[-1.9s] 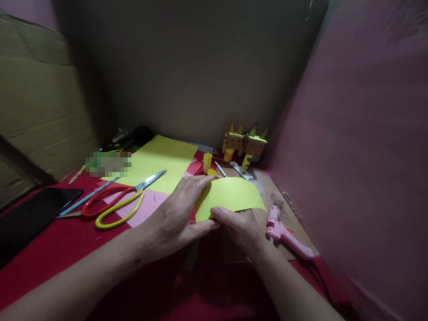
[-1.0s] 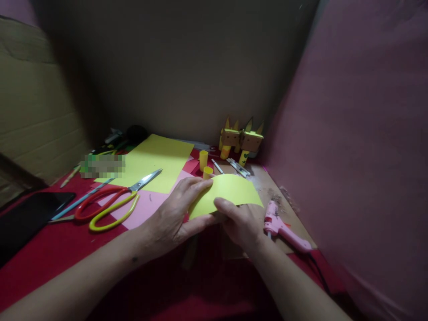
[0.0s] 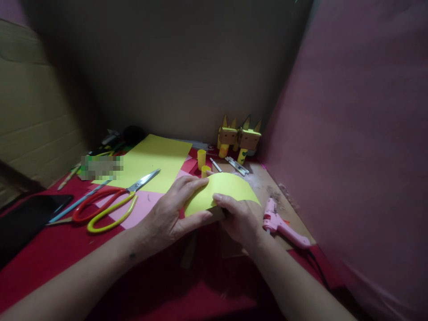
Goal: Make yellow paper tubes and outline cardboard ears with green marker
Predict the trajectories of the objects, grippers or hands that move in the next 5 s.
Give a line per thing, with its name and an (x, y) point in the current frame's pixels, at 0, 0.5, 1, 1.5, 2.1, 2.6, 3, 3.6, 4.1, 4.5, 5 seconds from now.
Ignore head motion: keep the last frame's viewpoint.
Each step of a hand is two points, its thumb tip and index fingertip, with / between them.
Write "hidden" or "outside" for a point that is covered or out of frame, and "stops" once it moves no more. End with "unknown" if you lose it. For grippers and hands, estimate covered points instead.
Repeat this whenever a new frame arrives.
yellow paper strip: (222, 189) (218, 183) (208, 180) (206, 190) (208, 197) (207, 198) (211, 199) (213, 185) (225, 148) (225, 157) (238, 176)
small cardboard box: (215, 214) (212, 209) (206, 204) (205, 212) hidden hidden hidden (184, 207) (174, 215) stops
left hand: (210, 210)/(212, 183) (206, 204)/(206, 178) (199, 202)/(200, 174) (198, 211)/(203, 177) (199, 215)/(207, 184) (199, 214)/(207, 186) (201, 216)/(208, 186) (191, 217)/(200, 175) (189, 206)/(192, 177) (235, 181)/(230, 178) (248, 184)/(248, 185)
right hand: (211, 188)/(204, 190) (217, 186)/(209, 183) (223, 181)/(208, 194) (215, 183)/(212, 158) (212, 197)/(201, 173) (211, 198)/(200, 173) (213, 197)/(200, 176) (219, 185)/(210, 161) (237, 159)/(243, 144) (236, 176)/(240, 170) (251, 179)/(254, 184)

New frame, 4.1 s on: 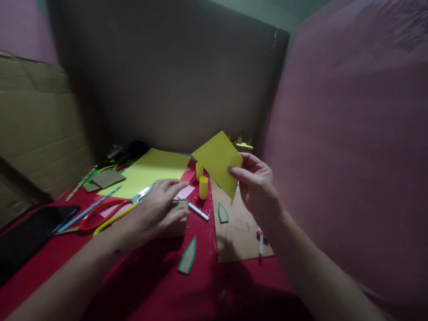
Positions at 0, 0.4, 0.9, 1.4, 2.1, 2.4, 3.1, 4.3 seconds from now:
yellow paper strip: (219, 160) (218, 167) (226, 180) (226, 257) (208, 258) (208, 258) (207, 250) (206, 248)
left hand: (189, 211)/(191, 186) (227, 186)/(223, 185) (236, 188)/(236, 189) (208, 289)/(224, 285) (191, 308)/(207, 299) (199, 302)/(205, 303) (197, 277)/(194, 247) (199, 278)/(200, 255)
right hand: (229, 169)/(233, 157) (227, 182)/(231, 178) (239, 184)/(241, 188) (233, 279)/(232, 284) (224, 305)/(214, 300) (223, 300)/(215, 303) (224, 278)/(221, 258) (221, 279)/(216, 253)

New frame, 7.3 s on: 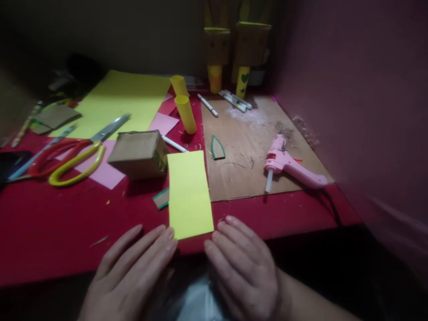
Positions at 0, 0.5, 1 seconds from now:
left hand: (156, 263)/(173, 244) (175, 258)/(184, 241) (150, 255)/(150, 234)
right hand: (223, 271)/(206, 251) (198, 267)/(186, 239) (220, 250)/(207, 224)

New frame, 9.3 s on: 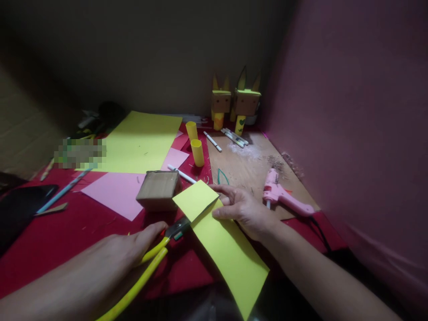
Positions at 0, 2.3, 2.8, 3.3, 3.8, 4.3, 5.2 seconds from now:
yellow paper strip: (227, 250) (108, 164) stops
small yellow paper square: hidden (189, 198) (164, 180) (159, 187) (161, 188) (162, 188) (144, 175)
red and yellow scissors: hidden (77, 204) (30, 213) stops
right hand: (211, 218)/(205, 189) (200, 191)/(192, 191) (169, 176)/(172, 165) (161, 176)/(167, 174) (166, 176)/(171, 173) (166, 176)/(173, 173) (152, 167)/(161, 155)

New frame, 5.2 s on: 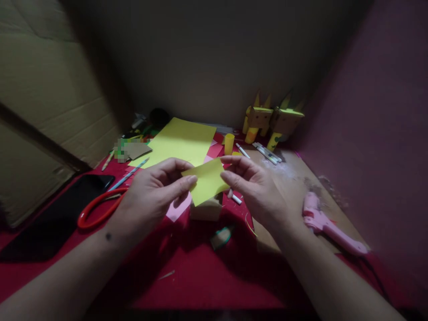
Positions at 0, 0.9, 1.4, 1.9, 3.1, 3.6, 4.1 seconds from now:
small yellow paper square: (207, 181) (208, 193) (208, 192) (208, 193) (208, 194) (208, 198) (193, 170)
left hand: (201, 180)/(198, 177) (203, 187)/(198, 180) (203, 189)/(201, 184) (201, 189)/(202, 179) (209, 200)/(205, 177) (207, 194)/(201, 186) (193, 178)/(188, 160)
right hand: (218, 176)/(220, 164) (211, 177)/(212, 177) (204, 197)/(209, 177) (203, 210)/(204, 188) (211, 216)/(211, 174) (212, 219)/(211, 174) (208, 220)/(215, 169)

